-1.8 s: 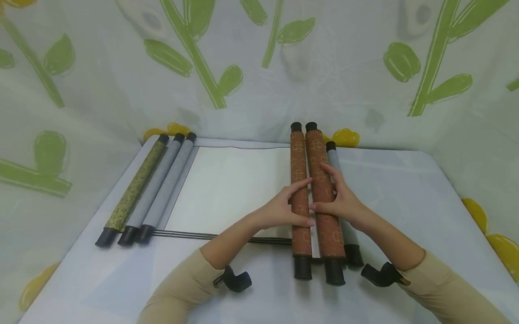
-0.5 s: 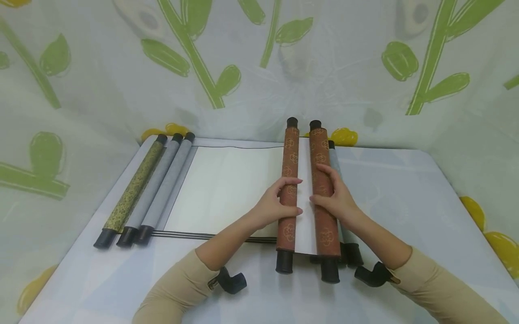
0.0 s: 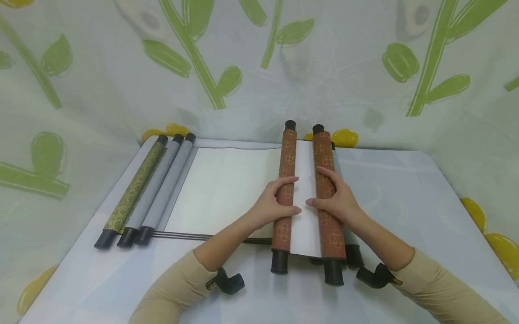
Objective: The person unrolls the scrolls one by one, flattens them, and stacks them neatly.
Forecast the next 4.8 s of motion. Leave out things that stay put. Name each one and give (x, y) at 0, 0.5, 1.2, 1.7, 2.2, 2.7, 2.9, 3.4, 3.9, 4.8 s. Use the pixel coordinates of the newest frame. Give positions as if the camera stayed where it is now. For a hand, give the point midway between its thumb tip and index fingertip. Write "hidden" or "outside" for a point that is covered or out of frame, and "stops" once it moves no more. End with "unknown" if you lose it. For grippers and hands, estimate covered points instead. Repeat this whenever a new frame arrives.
left hand: (298, 194) (295, 194) (294, 193) (287, 191) (287, 191) (278, 190) (275, 189) (277, 190) (274, 189) (272, 189)
right hand: (313, 183) (317, 182) (319, 183) (328, 180) (323, 184) (328, 182) (330, 182) (332, 184) (339, 182) (342, 182)

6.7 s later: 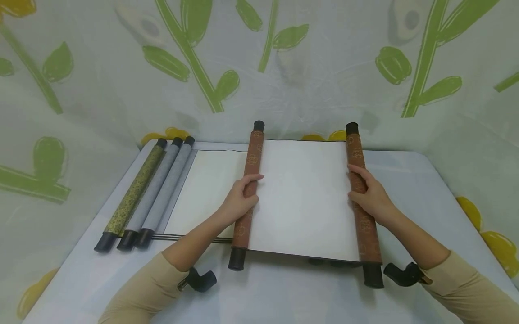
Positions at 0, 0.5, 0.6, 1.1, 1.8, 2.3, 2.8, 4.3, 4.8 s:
left hand: (258, 187) (260, 189) (260, 189) (249, 190) (247, 191) (242, 191) (239, 191) (227, 190) (227, 189)
right hand: (349, 179) (344, 181) (344, 182) (350, 181) (349, 182) (351, 182) (354, 182) (359, 180) (359, 180)

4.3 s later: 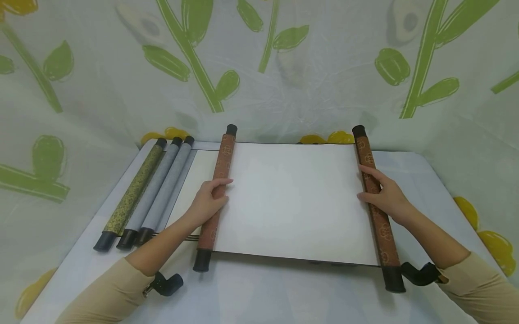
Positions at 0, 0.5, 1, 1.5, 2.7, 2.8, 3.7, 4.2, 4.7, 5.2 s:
reddish-brown patterned scroll: (294, 196) (295, 194) (294, 195) (294, 193) (287, 192) (286, 192) (285, 192) (283, 190) (276, 187) (267, 186)
left hand: (227, 190) (227, 188) (220, 186) (219, 186) (207, 183) (205, 182) (199, 181) (195, 180) (185, 176) (182, 175)
right hand: (359, 180) (359, 180) (364, 178) (364, 178) (370, 175) (372, 174) (374, 174) (374, 172) (363, 169) (352, 171)

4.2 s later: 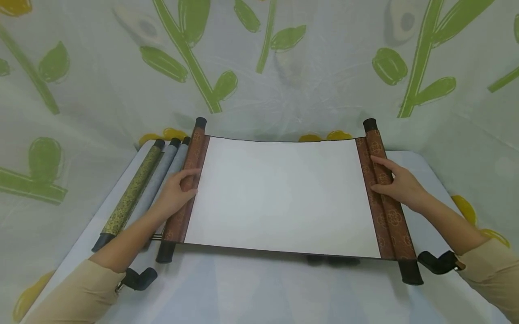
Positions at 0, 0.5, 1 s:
reddish-brown patterned scroll: (281, 190) (275, 187) (266, 187)
left hand: (193, 180) (183, 177) (180, 176)
right hand: (372, 171) (361, 169) (350, 171)

